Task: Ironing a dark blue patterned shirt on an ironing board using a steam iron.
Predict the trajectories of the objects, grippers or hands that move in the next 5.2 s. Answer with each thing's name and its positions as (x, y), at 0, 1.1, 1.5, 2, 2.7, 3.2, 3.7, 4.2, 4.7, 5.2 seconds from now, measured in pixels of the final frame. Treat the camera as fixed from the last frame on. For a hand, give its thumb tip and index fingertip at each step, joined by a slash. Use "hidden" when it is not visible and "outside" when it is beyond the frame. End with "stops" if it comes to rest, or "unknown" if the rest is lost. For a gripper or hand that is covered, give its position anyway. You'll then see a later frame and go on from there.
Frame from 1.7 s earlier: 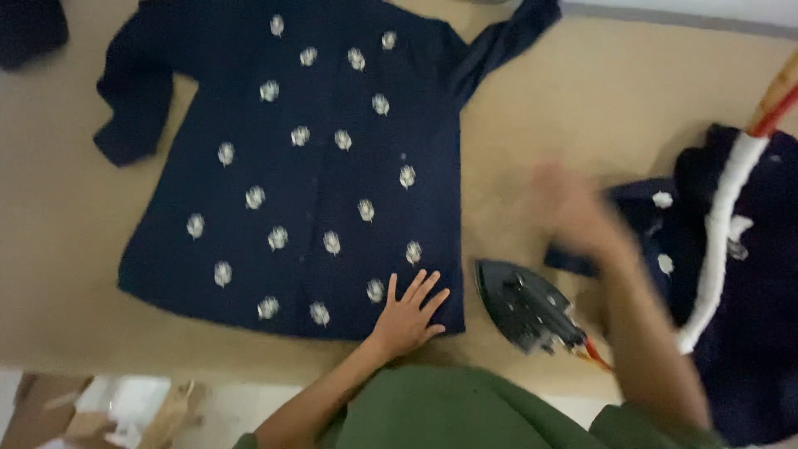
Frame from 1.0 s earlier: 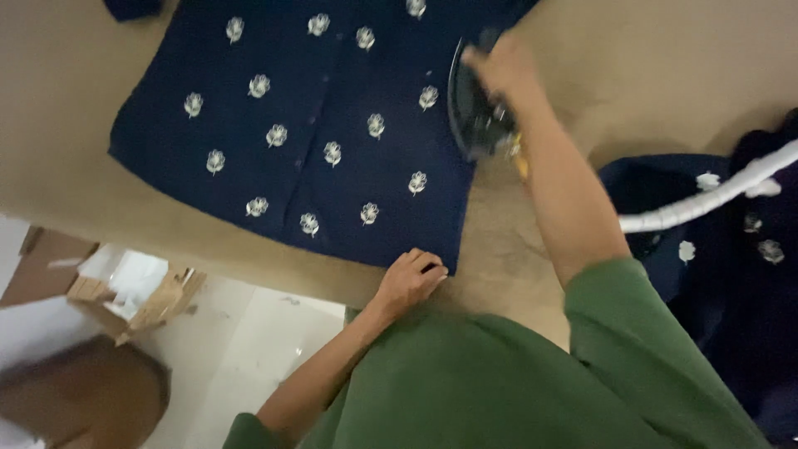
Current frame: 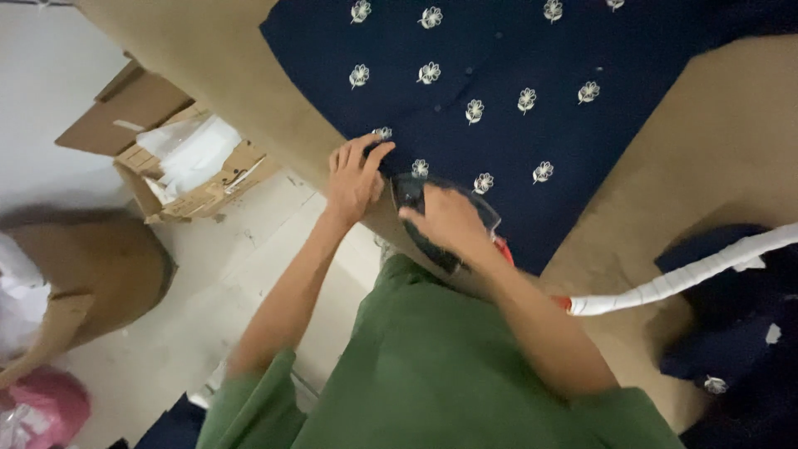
black steam iron: (443, 224) (524, 25) (482, 66) (390, 140) (281, 76) (301, 25) outside (339, 59) outside (314, 66)
navy shirt with white flowers: (493, 75) (485, 16) (491, 44) (500, 50) (500, 50) (512, 33) (520, 49) (503, 33) (500, 15) (498, 24)
left hand: (379, 175)/(390, 148) (380, 158)/(387, 162) (387, 169)/(391, 169) (325, 115)/(325, 125) outside outside (268, 53)/(263, 80) outside outside outside
right hand: (403, 215)/(428, 200) outside (483, 5)/(514, 25) (357, 107)/(391, 122) (219, 48)/(256, 55) outside outside outside/(347, 36) outside (262, 15)/(299, 41)

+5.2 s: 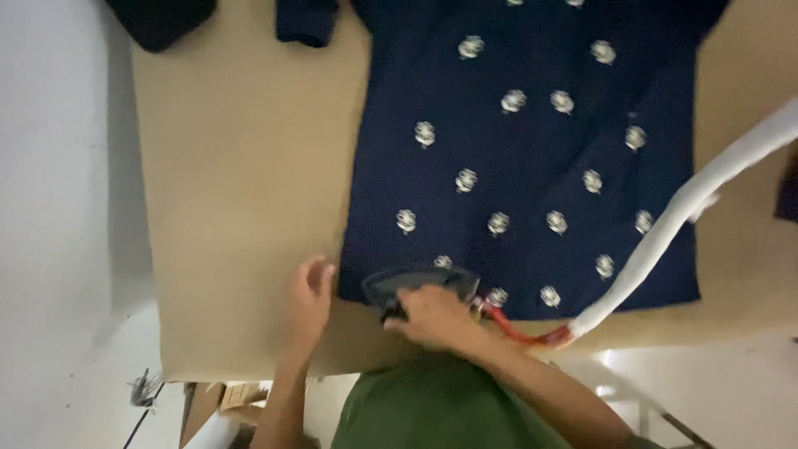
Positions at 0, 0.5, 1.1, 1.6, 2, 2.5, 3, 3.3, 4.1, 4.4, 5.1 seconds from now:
black steam iron: (418, 293) (595, 131) (605, 231) (632, 251) (692, 243) (762, 166) stops
navy shirt with white flowers: (530, 137) (530, 137) (530, 137) (530, 137) (530, 137) (513, 137) (476, 324) (487, 325) outside outside outside
left hand: (331, 268)/(323, 262) (605, 329)/(611, 284) (705, 309)/(698, 290) (724, 341)/(722, 330) (516, 247)/(512, 243) (349, 241)/(324, 250) (357, 382)/(333, 368) (434, 250)/(430, 219) outside outside (728, 256)/(755, 229)
right hand: (385, 318)/(403, 293) (587, 111)/(617, 115) (598, 239)/(608, 221) (650, 284)/(654, 275) (723, 231)/(727, 226) (655, 236)/(666, 243) (603, 353)/(601, 344) (603, 297)/(614, 276) outside outside unknown

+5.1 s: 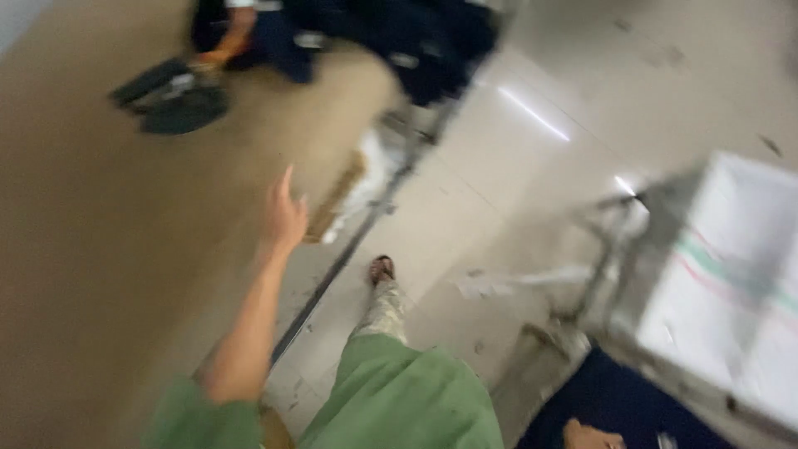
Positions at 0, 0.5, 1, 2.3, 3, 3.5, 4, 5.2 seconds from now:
black steam iron: (175, 97) (253, 151) (119, 291) stops
navy shirt with white flowers: (274, 35) (308, 43) (281, 143) (140, 390) (151, 426) outside outside outside
left hand: (299, 203)/(286, 174) (234, 142)/(212, 129) (258, 194)/(232, 193) (214, 354)/(193, 341) (172, 411)/(197, 421) outside outside outside

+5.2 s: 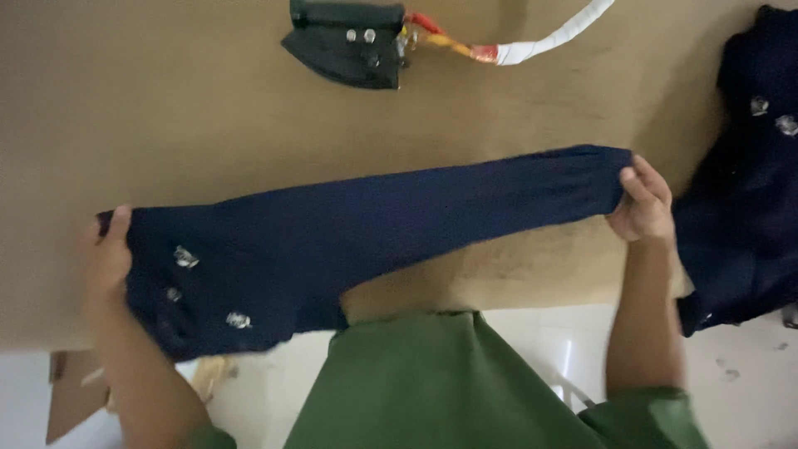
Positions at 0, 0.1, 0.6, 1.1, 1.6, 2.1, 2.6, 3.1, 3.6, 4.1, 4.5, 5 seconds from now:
black steam iron: (349, 45) (349, 45) (349, 45) (349, 45) (349, 45) (349, 45) (349, 45) (349, 45) (349, 45) (493, 74) (587, 153) (521, 214)
navy shirt with white flowers: (268, 262) (263, 255) (278, 256) (281, 251) (276, 234) (299, 234) (287, 236) (302, 233) (287, 239) stops
left hand: (123, 207)/(124, 230) (122, 191)/(118, 223) (163, 174)/(158, 202) (161, 169)/(160, 198) (155, 162)/(147, 171) (263, 165)/(241, 162) (402, 175)/(379, 145) (509, 182)/(500, 138) (506, 182)/(492, 135) (507, 183)/(495, 137) (505, 190)/(495, 141) (360, 254)/(364, 227)
right hand: (615, 173)/(608, 163) (578, 183)/(580, 157) (558, 163)/(576, 151) (566, 172)/(565, 153) (582, 154)/(583, 149) (597, 133)/(611, 150) (588, 125)/(593, 141) (583, 135)/(603, 147) (376, 10)/outside (484, 37)/(519, 46) (579, 118)/(608, 123) (496, 224)/(512, 194)

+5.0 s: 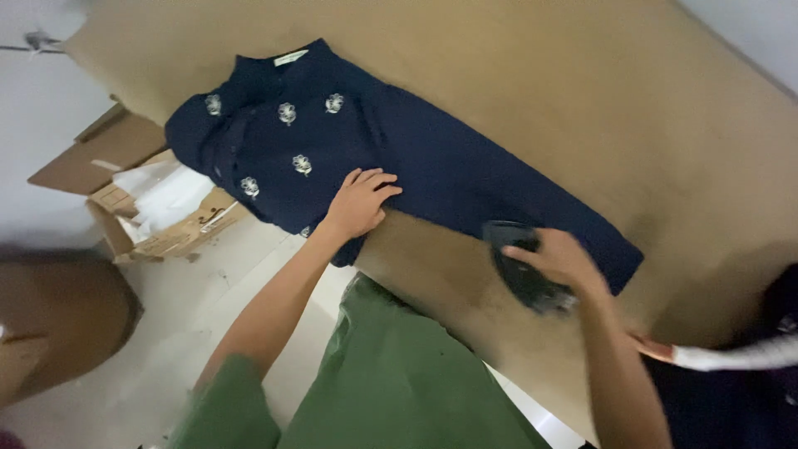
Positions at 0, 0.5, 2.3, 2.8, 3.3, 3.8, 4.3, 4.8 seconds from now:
black steam iron: (529, 266) (511, 183) (608, 193) (675, 158) stops
navy shirt with white flowers: (330, 156) (330, 156) (313, 85) (420, 112) (543, 383) (578, 397) (515, 289) (538, 281)
left hand: (379, 210)/(397, 193) (351, 103)/(333, 78) outside (468, 97)/(474, 69) (340, 311)/(346, 284) (238, 173)/(242, 146) (265, 90)/(248, 62) (257, 101)/(265, 90)
right hand: (505, 249)/(533, 244) (495, 146)/(516, 160) (616, 150)/(622, 178) (600, 136)/(618, 134) outside outside (598, 229)/(609, 256) (624, 174)/(633, 179)

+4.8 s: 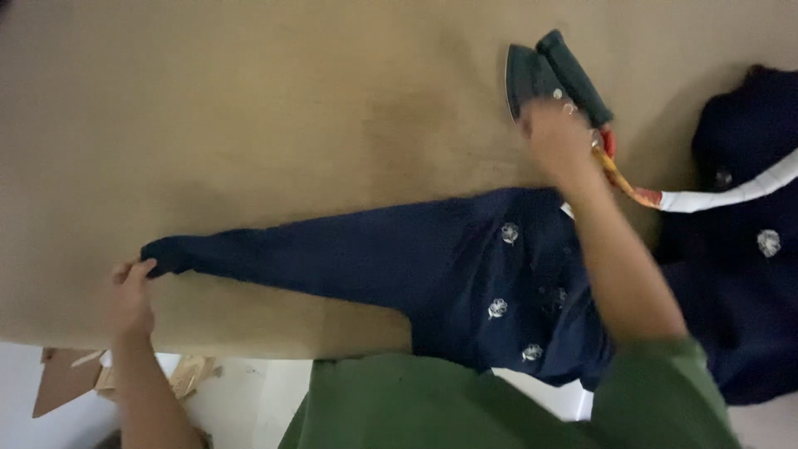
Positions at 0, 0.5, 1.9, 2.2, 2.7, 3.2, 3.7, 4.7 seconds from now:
black steam iron: (555, 90) (519, 166) (359, 281) (278, 311) (137, 280) (244, 280) (321, 305) (214, 151)
navy shirt with white flowers: (499, 281) (481, 297) (440, 300) (428, 284) (444, 278) (444, 278) (444, 278) (384, 307)
left hand: (143, 284)/(144, 266) (140, 279)/(151, 271) (162, 268)/(165, 248) (155, 298)/(148, 257) (75, 319)/(42, 299) (172, 270)/(163, 244) (189, 263)/(171, 240) (241, 286)/(243, 277)
right hand: (517, 133)/(529, 132) (493, 133)/(509, 132) (361, 276)/(384, 268) (270, 304)/(302, 293) (101, 283)/(129, 256) (222, 264)/(264, 258) (289, 304)/(327, 278) (504, 261)/(518, 233)

